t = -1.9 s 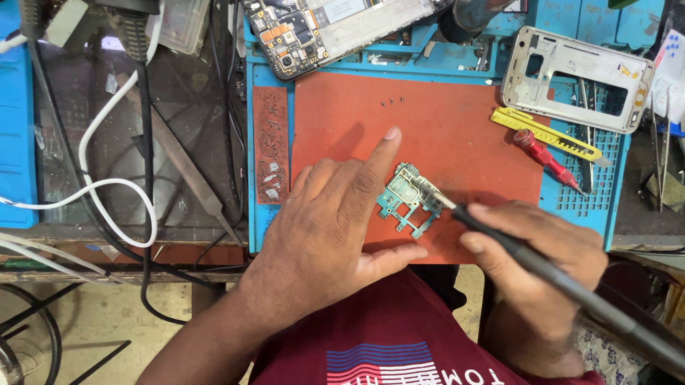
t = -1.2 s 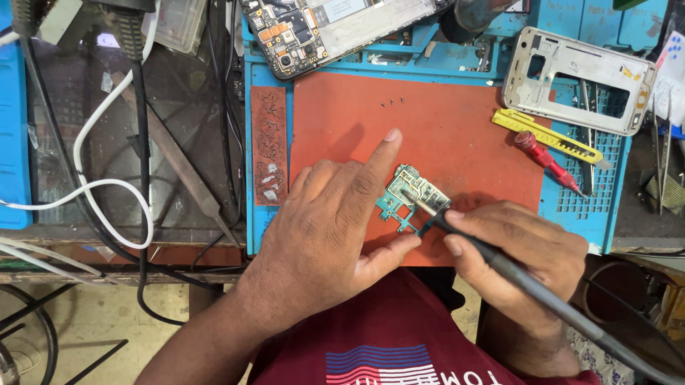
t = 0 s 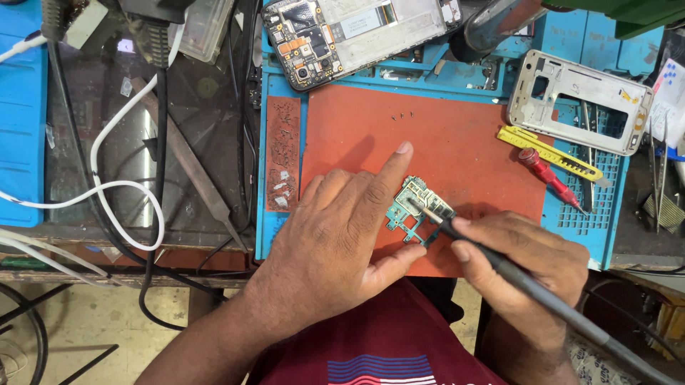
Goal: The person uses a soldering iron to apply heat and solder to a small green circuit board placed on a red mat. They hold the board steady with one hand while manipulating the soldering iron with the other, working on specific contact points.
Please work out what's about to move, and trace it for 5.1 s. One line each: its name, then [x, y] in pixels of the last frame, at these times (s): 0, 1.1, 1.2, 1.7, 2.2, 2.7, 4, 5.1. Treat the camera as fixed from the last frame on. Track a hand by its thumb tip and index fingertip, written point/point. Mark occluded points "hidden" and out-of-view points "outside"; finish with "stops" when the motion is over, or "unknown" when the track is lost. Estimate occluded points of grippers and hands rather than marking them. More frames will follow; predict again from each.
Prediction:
small green circuit board: [417, 211] [417, 212] [417, 212] [418, 212] [417, 212] [419, 216] [421, 225] [420, 207]
grey soldering iron: [521, 279] [521, 279] [517, 282] [515, 282] [521, 277] [574, 274] hidden [506, 317]
left hand: [419, 257]/[400, 144] [419, 259]/[401, 144] [420, 259]/[402, 144] [420, 258]/[399, 145] [418, 257]/[401, 146] [410, 259]/[406, 151] [395, 257]/[391, 160] [409, 255]/[390, 156]
right hand: [453, 246]/[464, 217] [454, 245]/[464, 215] [450, 248]/[461, 218] [450, 252]/[461, 216] [450, 244]/[463, 213] [532, 239]/[514, 229] [671, 56]/[659, 56] [445, 265]/[457, 247]

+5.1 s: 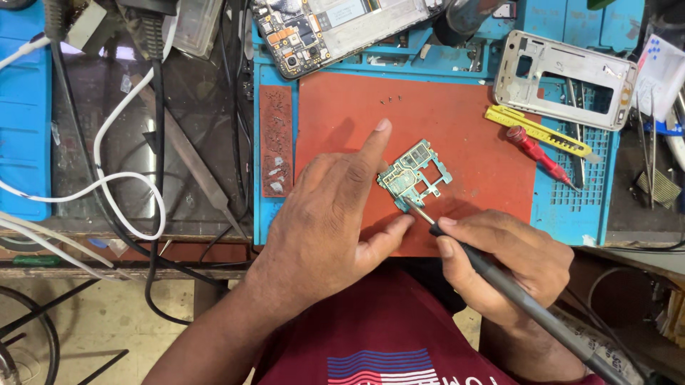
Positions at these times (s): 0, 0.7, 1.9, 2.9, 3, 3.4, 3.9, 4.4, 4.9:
grey soldering iron: [503, 282] [487, 268] [482, 267] [484, 263] [481, 266] [484, 263] [480, 266] [480, 264] [486, 262]
left hand: [405, 227]/[381, 123] [395, 215]/[382, 119] [383, 210]/[382, 120] stops
right hand: [441, 236]/[452, 217] [429, 224]/[440, 206] [424, 226]/[438, 204] [426, 223]/[438, 201] [421, 224]/[434, 204] [424, 219]/[436, 198] [420, 226]/[435, 206] [420, 224]/[434, 201] [427, 222]/[438, 199]

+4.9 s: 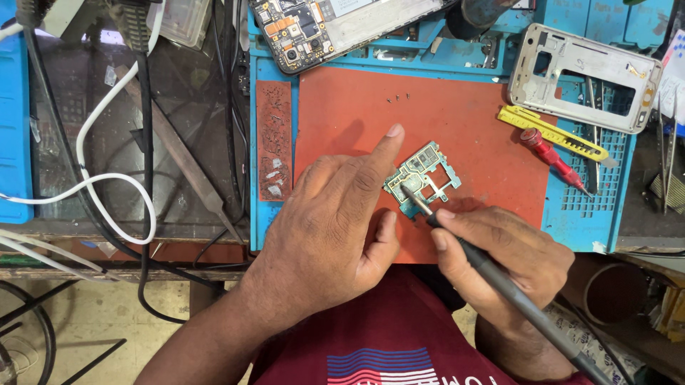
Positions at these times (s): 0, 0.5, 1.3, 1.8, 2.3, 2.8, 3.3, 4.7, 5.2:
right hand: [435, 234]/[449, 210] [430, 236]/[444, 213] [434, 232]/[449, 208] [439, 228]/[455, 206] [438, 230]/[452, 207] [438, 229]/[455, 207] [450, 223]/[463, 200] [444, 227]/[459, 208] [437, 231]/[450, 210]

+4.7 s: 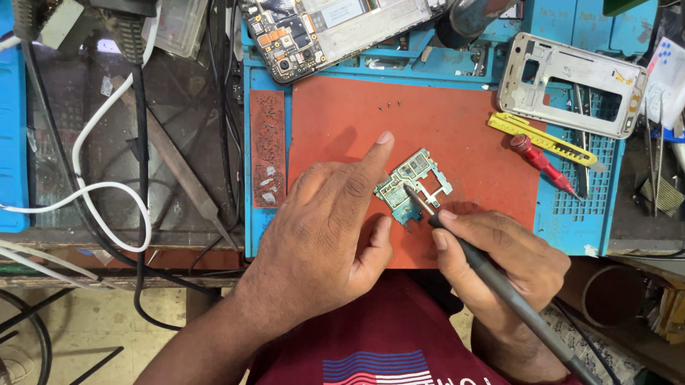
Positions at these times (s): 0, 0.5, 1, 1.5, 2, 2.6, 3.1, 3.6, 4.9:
small green circuit board: [411, 185] [408, 192] [408, 191] [402, 200] [393, 205] [399, 207] [397, 199] [402, 188] [403, 186]
grey soldering iron: [498, 282] [490, 288] [492, 295] [574, 283] outside hidden hidden [502, 301] [492, 297]
left hand: [385, 226]/[382, 134] [386, 224]/[381, 134] [387, 225]/[382, 135] [387, 244]/[394, 146] [385, 245]/[378, 141] [394, 252]/[375, 146] [397, 244]/[369, 136] [398, 236]/[375, 129] [399, 234]/[374, 132]
right hand: [435, 233]/[450, 214] [428, 237]/[441, 217] [422, 247]/[437, 230] [528, 239]/[509, 231] outside [673, 39]/[676, 32] outside [447, 248]/[455, 228] [433, 249]/[444, 226]

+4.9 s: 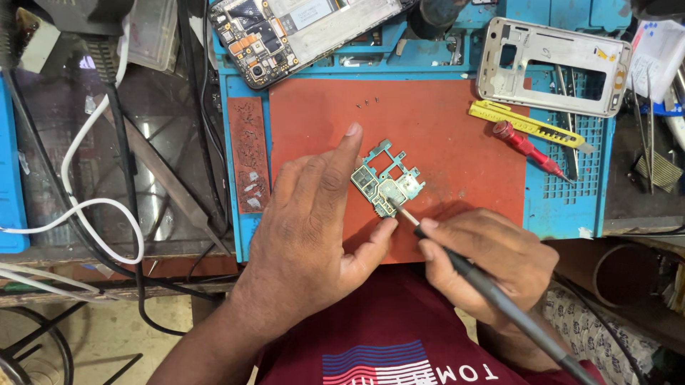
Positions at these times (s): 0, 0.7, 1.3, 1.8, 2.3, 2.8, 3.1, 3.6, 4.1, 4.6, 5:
small green circuit board: [386, 180] [387, 180] [386, 179] [385, 179] [385, 181] [385, 179] [384, 180] [384, 181] [382, 180] [359, 180] [352, 181]
grey soldering iron: [484, 284] [482, 285] [481, 280] [479, 280] [483, 276] [474, 280] [476, 274] [477, 273] [472, 272] [477, 277] [472, 278]
left hand: [389, 228]/[352, 128] [388, 227]/[352, 127] [387, 229]/[350, 127] [385, 226]/[350, 127] [384, 227]/[348, 127] [385, 226]/[350, 128] [385, 227]/[350, 129] [385, 226]/[349, 128] [379, 225]/[342, 127] [352, 216]/[317, 132] [347, 217]/[307, 126]
right hand: [424, 240]/[432, 217] [420, 241]/[428, 218] [421, 236]/[429, 210] [418, 234]/[427, 211] [419, 228]/[428, 205] [412, 233]/[423, 208] [413, 228]/[424, 204] [414, 228]/[425, 204] [417, 236]/[425, 213] [405, 241]/[422, 217] [403, 234]/[420, 208]

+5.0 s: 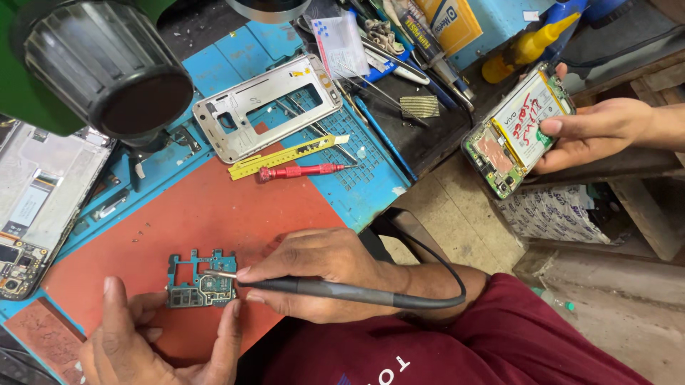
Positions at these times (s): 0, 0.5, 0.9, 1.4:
grey soldering iron: [334, 290] [334, 288] [360, 281] [345, 284]
left hand: [232, 305]/[106, 280] [218, 309]/[120, 276] [226, 308]/[119, 277] [233, 309]/[124, 270]
right hand: [257, 299]/[247, 273] [257, 308]/[250, 274] [289, 313]/[278, 285] [273, 280]/[268, 265]

